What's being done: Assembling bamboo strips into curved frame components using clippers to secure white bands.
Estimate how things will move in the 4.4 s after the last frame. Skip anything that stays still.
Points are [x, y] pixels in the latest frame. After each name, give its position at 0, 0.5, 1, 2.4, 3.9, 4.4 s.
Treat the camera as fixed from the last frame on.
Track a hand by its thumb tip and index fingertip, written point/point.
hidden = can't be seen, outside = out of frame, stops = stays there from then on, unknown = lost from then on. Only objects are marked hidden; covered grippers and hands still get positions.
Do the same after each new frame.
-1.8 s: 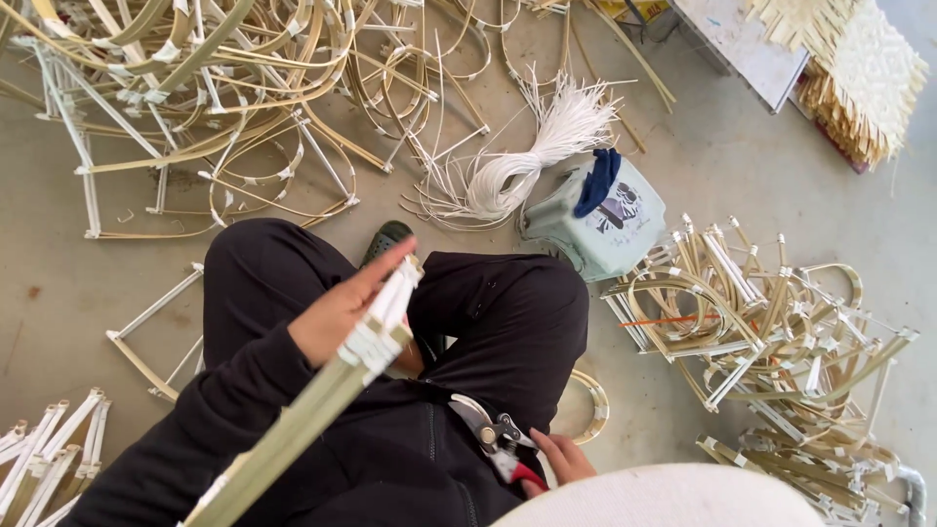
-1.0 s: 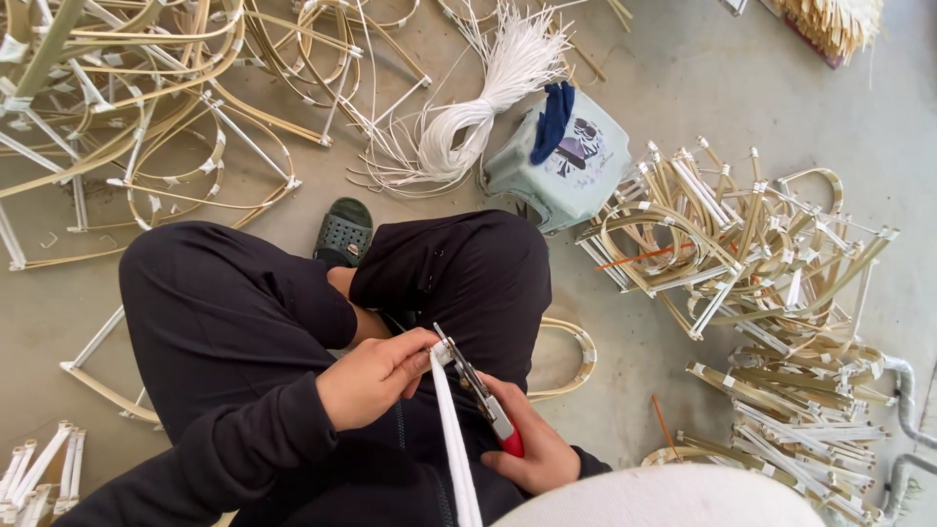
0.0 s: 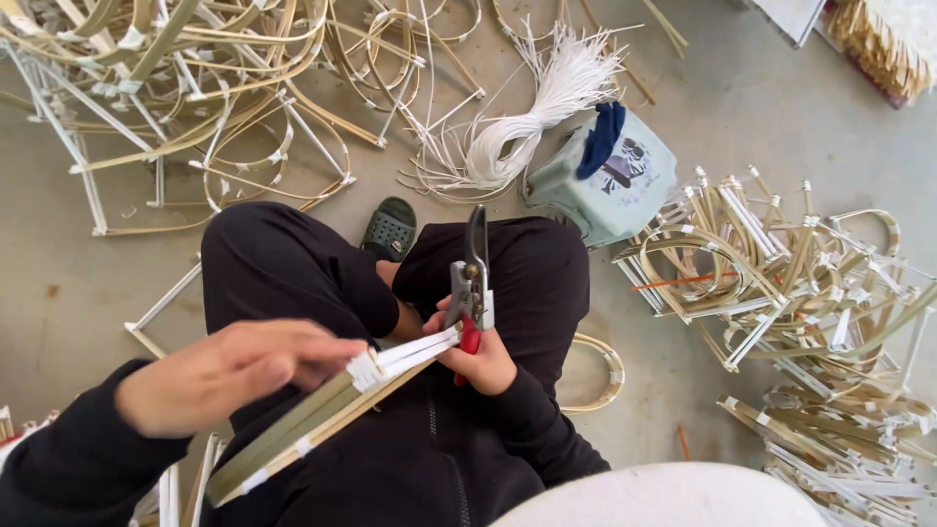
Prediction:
red-handled clippers: [473, 297] [535, 375] [546, 376] [506, 404] [469, 402] [469, 402]
curved bamboo frame with white bands: [334, 410] [408, 449] [438, 451] [464, 453] [555, 322] [553, 300]
left hand: [320, 316]/[340, 275] [440, 355]/[439, 367] [449, 348]/[459, 344] [462, 360]/[474, 359] [468, 322]/[498, 246] [469, 338]/[480, 259]
right hand: [439, 348]/[444, 302] [522, 441]/[514, 372] [519, 448]/[522, 381] [508, 466]/[504, 380] [517, 319]/[507, 304] [524, 314]/[516, 291]

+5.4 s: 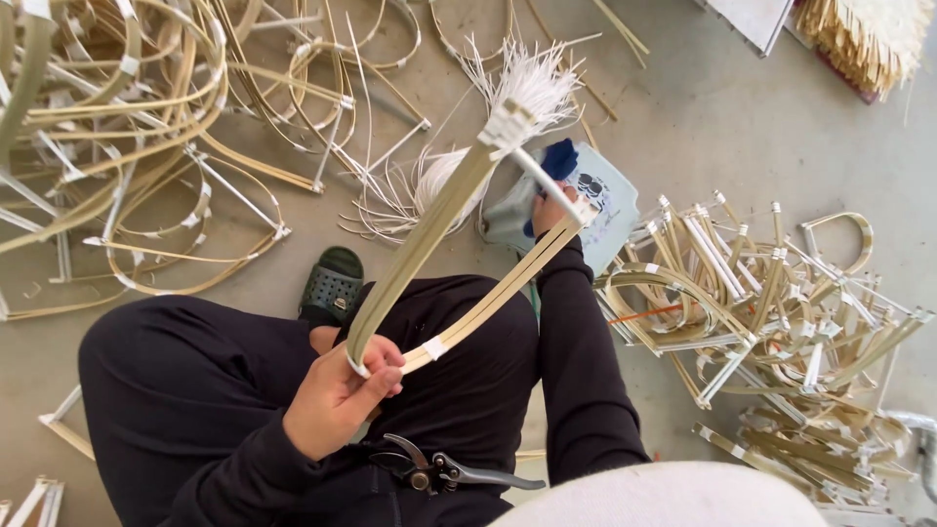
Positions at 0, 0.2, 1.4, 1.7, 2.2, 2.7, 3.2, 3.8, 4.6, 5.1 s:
dark blue cloth: [555, 165] [583, 253] [532, 417] [397, 352] [473, 333] [584, 233] stops
curved bamboo frame with white bands: [461, 256] [482, 254] [449, 271] [460, 312] [438, 260] hidden hidden hidden hidden hidden
curved bamboo frame with white bands: [552, 447] [552, 447] [552, 447] [552, 447] [552, 447] [552, 447] [552, 447] [607, 423] [305, 475] outside
left hand: [389, 370]/[378, 378] [421, 375]/[406, 379] [356, 312]/[367, 280] [403, 368]/[420, 353] [346, 310]/[358, 297] [237, 266]/[244, 254] [328, 345]/[327, 333] [382, 380]/[387, 356] [309, 323]/[320, 298] [288, 384]/[290, 344]
right hand: [535, 201]/[551, 185] [577, 251]/[585, 237] [564, 405]/[557, 377] [437, 335]/[451, 323] [492, 322]/[496, 321] [586, 284]/[609, 276] [504, 341]/[507, 322] [603, 410]/[627, 381] [471, 466]/[465, 377] [463, 435]/[456, 398]

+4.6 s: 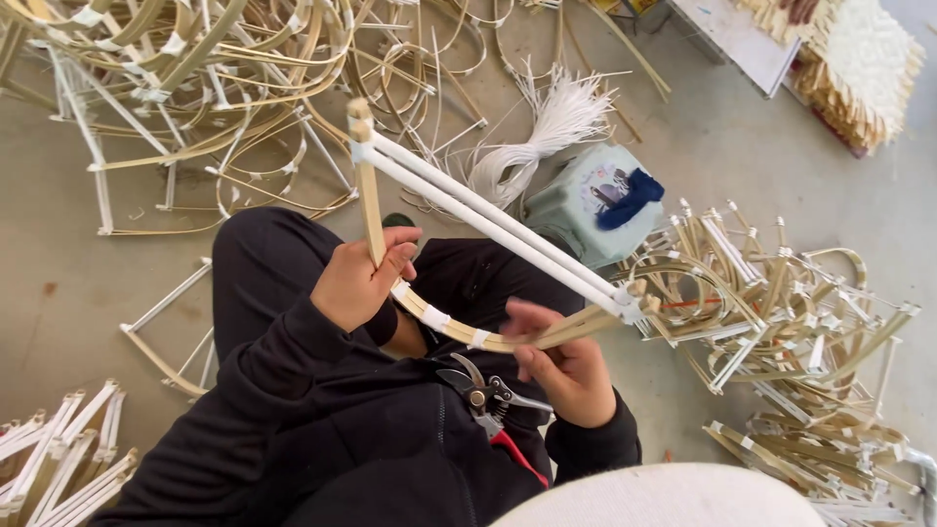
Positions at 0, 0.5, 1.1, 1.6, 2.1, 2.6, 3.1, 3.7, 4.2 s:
red-handled clippers: [490, 405] [490, 405] [490, 405] [490, 405] [490, 405] [490, 405] [508, 441] [528, 419] [520, 386]
curved bamboo frame with white bands: [476, 271] [507, 303] [492, 288] [451, 288] [440, 322] [345, 400] [433, 426] [442, 424] [450, 420]
left hand: [407, 245]/[411, 231] [393, 285]/[397, 253] [395, 331]/[400, 287] [384, 305]/[395, 293] [394, 234]/[404, 245] [397, 287]/[418, 272] [438, 347]/[465, 331] [451, 346]/[474, 339] [457, 344]/[476, 337]
right hand: [542, 363]/[536, 299] [523, 360]/[518, 329] [521, 340]/[501, 327] [502, 384]/[499, 382] [456, 442]/[464, 438] [506, 457]/[533, 393] [543, 497]/[515, 443] [534, 465]/[530, 421] [517, 448]/[515, 378]

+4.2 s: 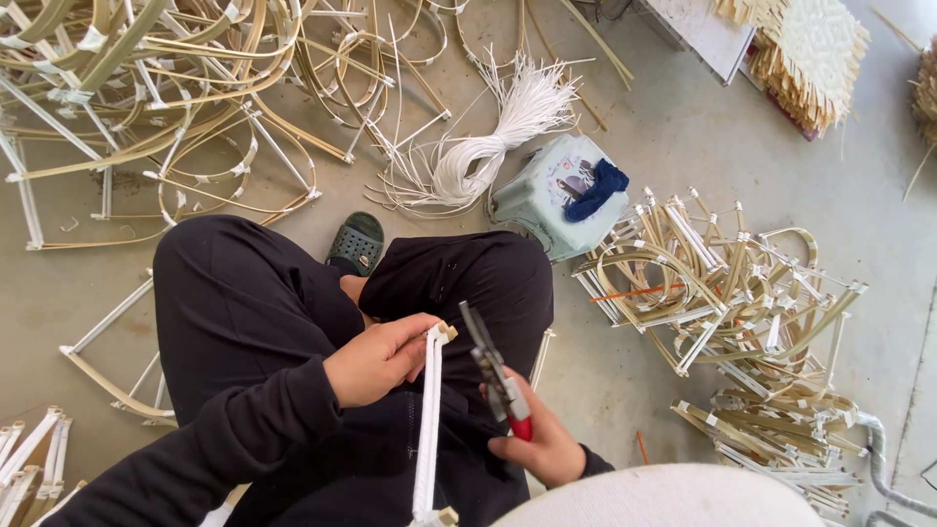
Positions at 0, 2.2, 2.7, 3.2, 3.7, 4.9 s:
red-handled clippers: [498, 384] [506, 336] [446, 287] [489, 365] [460, 386] [430, 401]
curved bamboo frame with white bands: [422, 439] [388, 347] [339, 420] [367, 424] [299, 349] [284, 391]
left hand: [432, 344]/[452, 335] [391, 261]/[406, 252] [295, 317]/[345, 313] [406, 314]/[414, 321] [369, 313]/[385, 278] [390, 369]/[377, 350]
right hand: [498, 443]/[493, 372] [496, 349]/[490, 326] [414, 337]/[419, 300] [485, 414]/[475, 360] [487, 427]/[488, 365] [434, 366]/[437, 385]

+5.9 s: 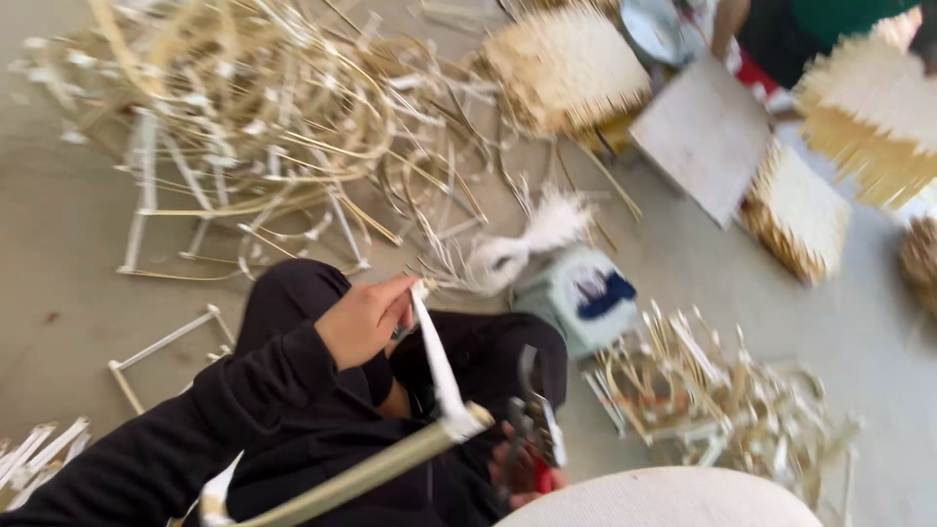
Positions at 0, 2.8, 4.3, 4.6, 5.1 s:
curved bamboo frame with white bands: [574, 472] [574, 472] [530, 381] [513, 414] [526, 393]
left hand: [403, 312]/[422, 286] [353, 297]/[341, 293] [450, 349]/[454, 335] [432, 367]/[438, 347] [445, 382]/[460, 370]

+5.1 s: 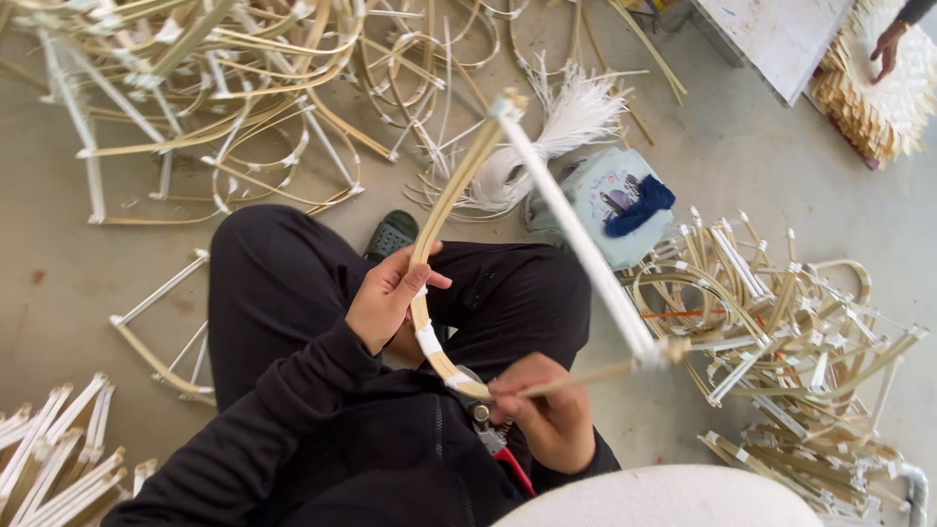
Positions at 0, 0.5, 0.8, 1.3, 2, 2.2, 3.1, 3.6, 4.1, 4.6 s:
dark blue cloth: [640, 206] [660, 207] [617, 228] [436, 262] [436, 260] [526, 182] [489, 225] [446, 287] [469, 261] [530, 211]
curved bamboo frame with white bands: [520, 271] [484, 246] [449, 239] [489, 243] [474, 256] [487, 263] [459, 332] [500, 274] stops
left hand: [428, 271]/[445, 254] [432, 291]/[440, 281] [435, 298]/[447, 284] [421, 315]/[425, 315] [414, 332]/[443, 304] [416, 338]/[442, 313] [441, 335]/[459, 309] [428, 338]/[455, 311] [415, 339]/[437, 304] [426, 349]/[449, 332]
right hand: [497, 404]/[496, 394] [622, 226]/[635, 206] [621, 224]/[632, 217] [452, 313]/[437, 276] [488, 256]/[488, 248] [539, 232]/[521, 196] [505, 263]/[503, 245] [457, 290]/[488, 279] [473, 272]/[506, 240] [520, 216]/[528, 235]

